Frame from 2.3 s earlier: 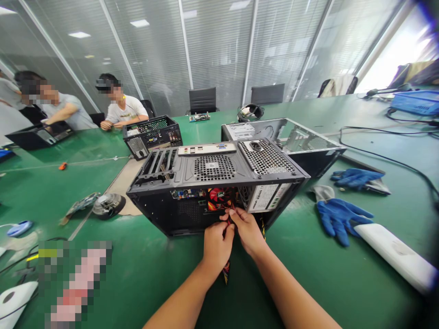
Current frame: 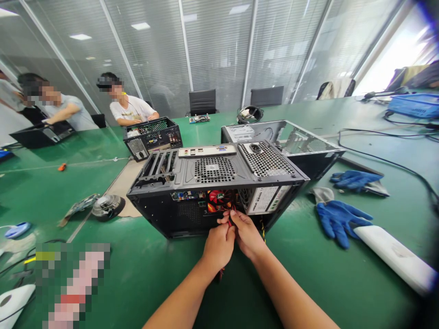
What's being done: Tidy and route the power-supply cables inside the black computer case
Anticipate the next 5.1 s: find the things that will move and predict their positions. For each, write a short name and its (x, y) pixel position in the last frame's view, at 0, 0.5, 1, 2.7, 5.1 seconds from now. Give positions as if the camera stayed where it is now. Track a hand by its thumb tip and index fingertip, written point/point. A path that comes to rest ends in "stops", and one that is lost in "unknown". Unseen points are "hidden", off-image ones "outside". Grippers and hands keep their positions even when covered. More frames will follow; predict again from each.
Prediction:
left hand: (235, 229)/(233, 235) (230, 220)/(234, 227) (232, 224)/(231, 234) (228, 225)/(232, 226) (230, 220)/(232, 215)

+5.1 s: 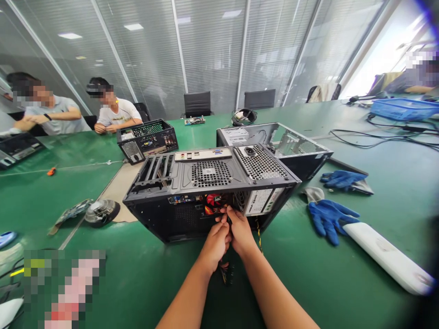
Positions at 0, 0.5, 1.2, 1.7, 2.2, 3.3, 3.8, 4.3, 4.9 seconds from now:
multicolored power-supply cable bundle: (224, 245) (223, 241) (222, 239) (221, 241) (223, 238) (223, 234) (223, 235) (223, 240) (220, 234)
left hand: (227, 222)/(229, 217) (226, 227)/(227, 220) (226, 226)/(228, 222) (229, 224)/(234, 228) (225, 226)/(227, 226) (227, 225)/(231, 224) (226, 226)/(232, 228) (226, 224)/(232, 227) (224, 227)/(224, 222)

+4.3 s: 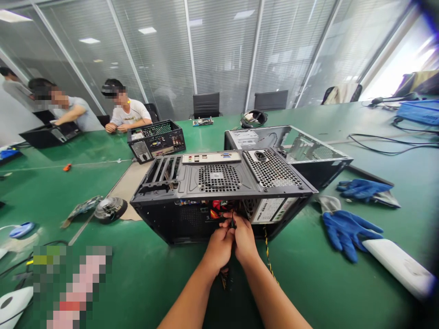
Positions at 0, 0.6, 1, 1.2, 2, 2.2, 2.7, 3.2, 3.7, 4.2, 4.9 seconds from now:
left hand: (232, 230)/(238, 234) (230, 233)/(230, 228) (233, 232)/(239, 236) (232, 232)/(236, 241) (230, 234)/(230, 228) (230, 235)/(231, 228) (232, 234)/(234, 226) (233, 234)/(235, 228) stops

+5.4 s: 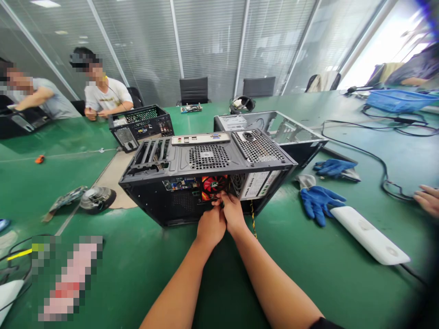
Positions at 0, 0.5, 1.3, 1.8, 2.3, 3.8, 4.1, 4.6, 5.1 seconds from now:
multicolored power-supply cable bundle: (219, 221) (218, 229) (219, 223) (218, 223) (216, 228) (216, 228) (216, 228) (216, 230) (220, 224)
left hand: (222, 211)/(223, 208) (224, 210)/(227, 220) (224, 214)/(223, 208) (224, 213)/(228, 212) unknown

